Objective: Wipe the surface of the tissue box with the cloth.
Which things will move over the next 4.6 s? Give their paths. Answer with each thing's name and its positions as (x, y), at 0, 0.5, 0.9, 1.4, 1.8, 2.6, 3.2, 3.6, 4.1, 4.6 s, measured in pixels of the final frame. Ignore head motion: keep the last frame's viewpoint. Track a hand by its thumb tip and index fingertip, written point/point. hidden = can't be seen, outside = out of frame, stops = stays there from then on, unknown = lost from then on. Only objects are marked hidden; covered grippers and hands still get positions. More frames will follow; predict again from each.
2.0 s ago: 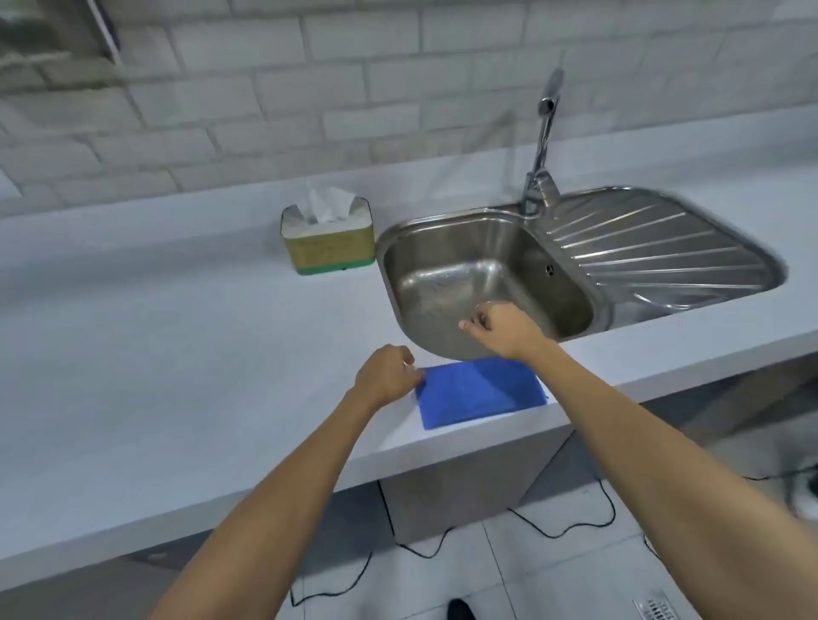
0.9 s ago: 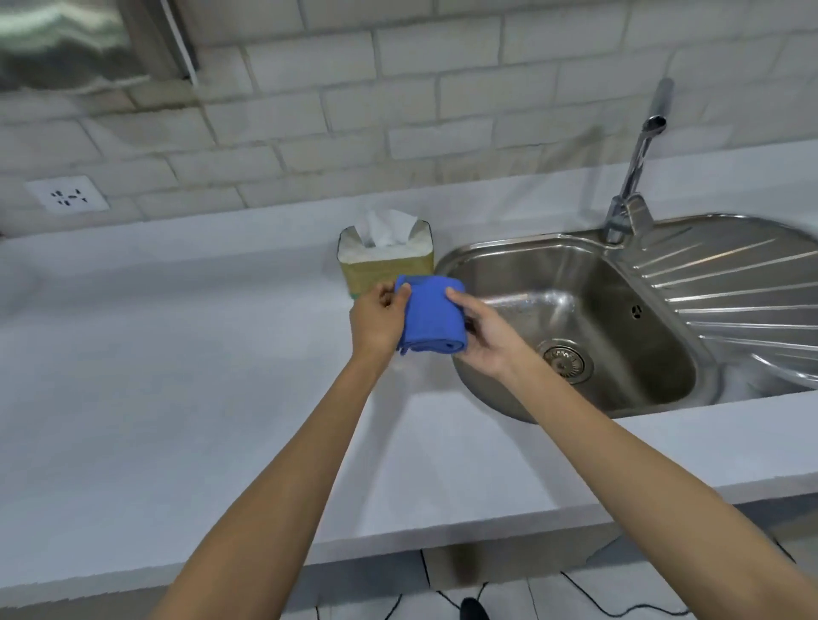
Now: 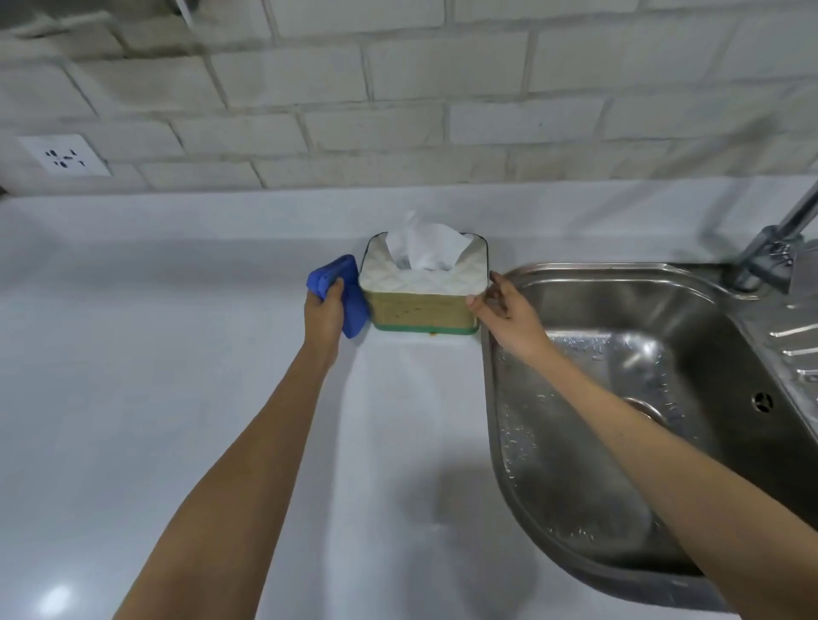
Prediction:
blue cloth: (343, 291) (340, 294) (337, 285) (338, 290) (313, 341) (269, 447) (341, 414) (350, 411) (342, 417) (338, 387)
yellow-green tissue box: (424, 286) (421, 298) (423, 297) (424, 292) (421, 349) (413, 442) (428, 412) (427, 398) (418, 395) (420, 387)
left hand: (340, 285)/(341, 279) (341, 274)/(341, 273) (339, 263)/(342, 267) (343, 271)/(343, 265) (319, 318)/(329, 304) (295, 447)/(274, 407) (373, 423)/(353, 368) (370, 417)/(347, 353) (369, 438)/(367, 379) (367, 408)/(359, 350)
right hand: (464, 299)/(486, 274) (470, 277)/(484, 276) (471, 264)/(483, 260) (472, 261)/(475, 260) (485, 329)/(487, 290) (480, 406)/(481, 362) (467, 371)/(474, 374) (473, 359)/(469, 369) (467, 355)/(461, 368) (463, 355)/(456, 359)

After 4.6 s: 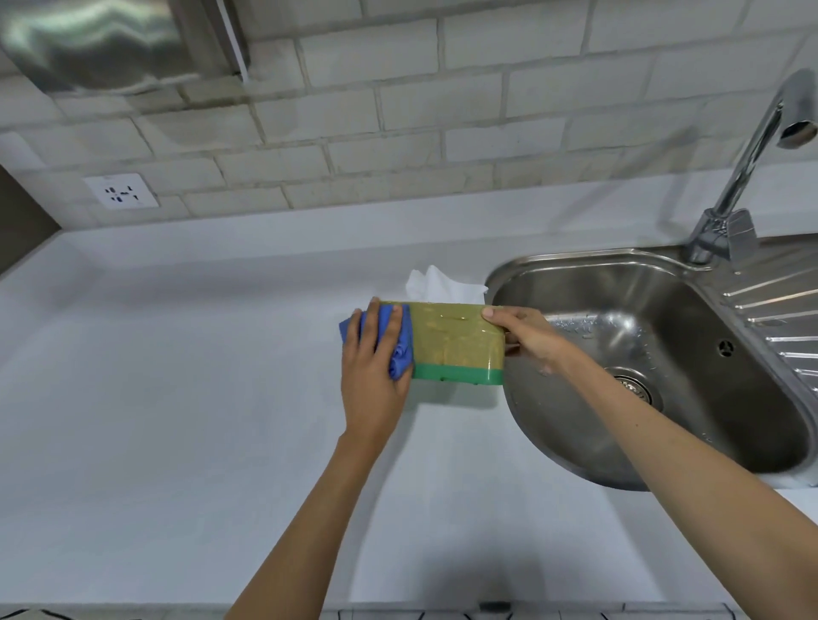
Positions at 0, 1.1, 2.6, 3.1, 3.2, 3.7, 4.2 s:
blue cloth: (383, 336) (394, 347) (413, 338) (388, 318) (392, 313) (384, 308) (415, 339)
yellow-green tissue box: (445, 341) (439, 333) (441, 335) (437, 333) (440, 330) (437, 329) (421, 333)
left hand: (405, 356)/(396, 309) (415, 366)/(404, 322) (439, 353)/(419, 311) (404, 324)/(371, 294) (413, 321)/(379, 289) (393, 315)/(361, 286) (459, 328)/(390, 311)
right hand: (477, 312)/(471, 318) (476, 302)/(474, 319) (483, 314)/(478, 324) (477, 312)/(477, 314) (480, 312)/(479, 313) (481, 309)/(480, 311) (465, 303)/(450, 328)

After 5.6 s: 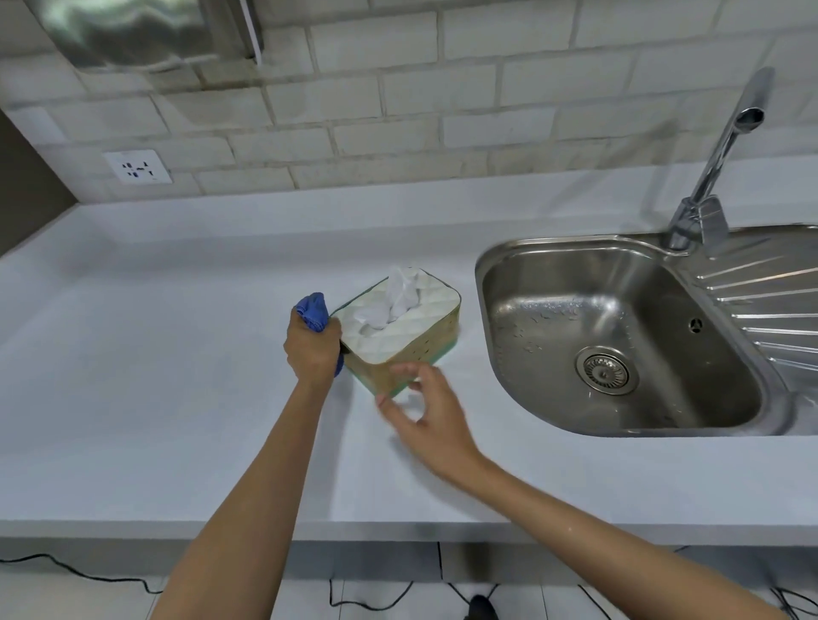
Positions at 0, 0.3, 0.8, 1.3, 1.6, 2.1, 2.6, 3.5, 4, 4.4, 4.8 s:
blue cloth: (314, 320) (328, 369) (346, 355) (349, 325) (354, 314) (361, 305) (359, 301) (393, 315) (389, 296) (384, 291) (391, 296)
yellow-green tissue box: (397, 332) (396, 333) (403, 329) (428, 335) (433, 327) (440, 316) (440, 311) (438, 308) (435, 305) stops
left hand: (332, 323)/(316, 311) (336, 350)/(328, 352) (364, 340)/(338, 336) (363, 304)/(358, 315) (369, 296)/(360, 308) (373, 277)/(374, 296) (371, 293)/(354, 279) (418, 331)/(416, 302) (409, 298)/(401, 273) (401, 296)/(393, 272) (410, 295)/(397, 274)
right hand: (376, 397)/(386, 371) (473, 293)/(476, 281) (456, 302)/(447, 314) (478, 298)/(474, 317) (478, 284)/(477, 312) (483, 269)/(453, 294) (482, 267)/(452, 292) (472, 266)/(458, 298) (473, 266)/(457, 294) (472, 269)/(458, 299) (470, 271)/(463, 307)

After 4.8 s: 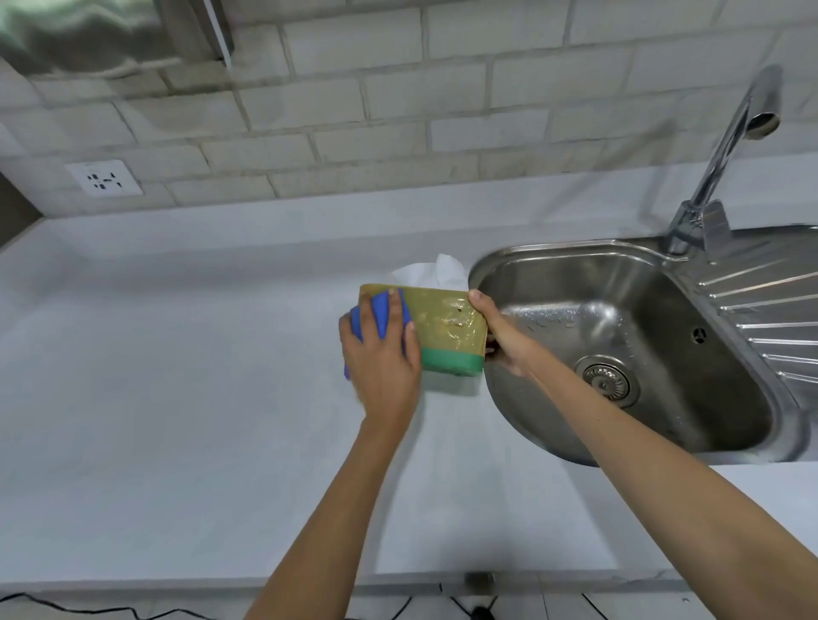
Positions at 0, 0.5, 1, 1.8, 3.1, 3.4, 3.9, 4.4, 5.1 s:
blue cloth: (378, 322) (416, 324) (421, 336) (400, 312) (462, 338) (379, 296) (394, 328) (344, 342) (332, 347)
yellow-green tissue box: (424, 329) (424, 327) (423, 327) (430, 324) (430, 318) (433, 321) (414, 318) (400, 325) (411, 324)
left hand: (399, 321)/(384, 297) (449, 327)/(435, 296) (445, 347)/(434, 311) (424, 315)/(410, 282) (484, 366)/(495, 332) (400, 293)/(378, 268) (428, 310)/(369, 303) (355, 344)/(338, 332) (323, 334)/(324, 337)
right hand: (464, 293)/(457, 329) (471, 298)/(451, 320) (471, 297)/(457, 324) (475, 291)/(459, 324) (480, 292)/(460, 317) (477, 297)/(465, 315) (453, 305)/(473, 302) (412, 349)/(443, 325) (402, 377)/(416, 353)

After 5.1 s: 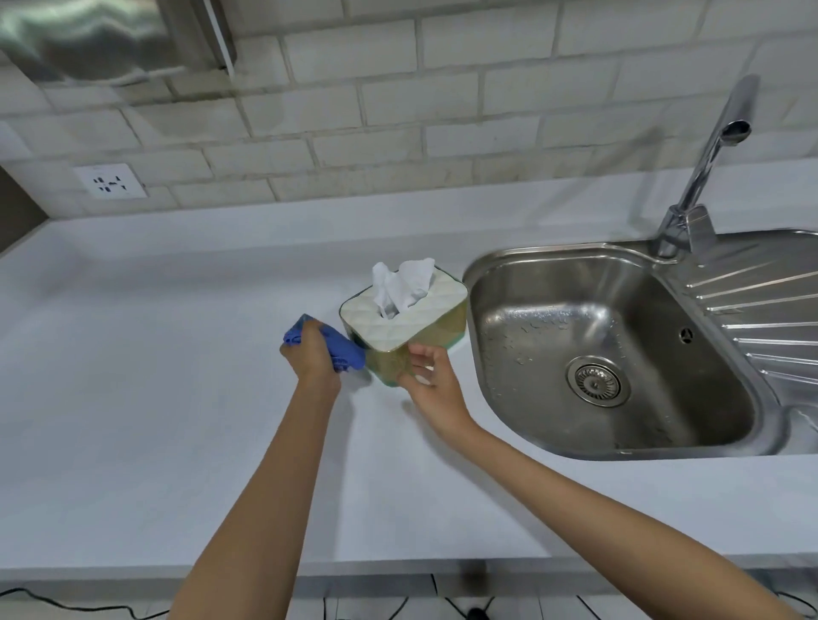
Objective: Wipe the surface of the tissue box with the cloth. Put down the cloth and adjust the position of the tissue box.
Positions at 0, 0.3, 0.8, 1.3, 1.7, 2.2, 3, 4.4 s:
blue cloth: (327, 344) (374, 395) (455, 425) (556, 435) (587, 491) (586, 498) stops
yellow-green tissue box: (404, 322) (402, 323) (402, 323) (402, 323) (402, 323) (402, 323) (409, 288) (413, 259)
left hand: (319, 331)/(320, 333) (339, 364)/(382, 373) (444, 384)/(482, 407) (510, 428)/(513, 425) (523, 460)/(509, 456) (385, 366)/(375, 361) (353, 287)/(357, 295) (359, 240)/(368, 252)
right hand: (394, 372)/(409, 349) (375, 409)/(384, 374) (444, 437)/(450, 419) (625, 423)/(623, 439) (650, 462)/(662, 469) (505, 312)/(507, 301) (454, 285)/(461, 277) (455, 261)/(463, 257)

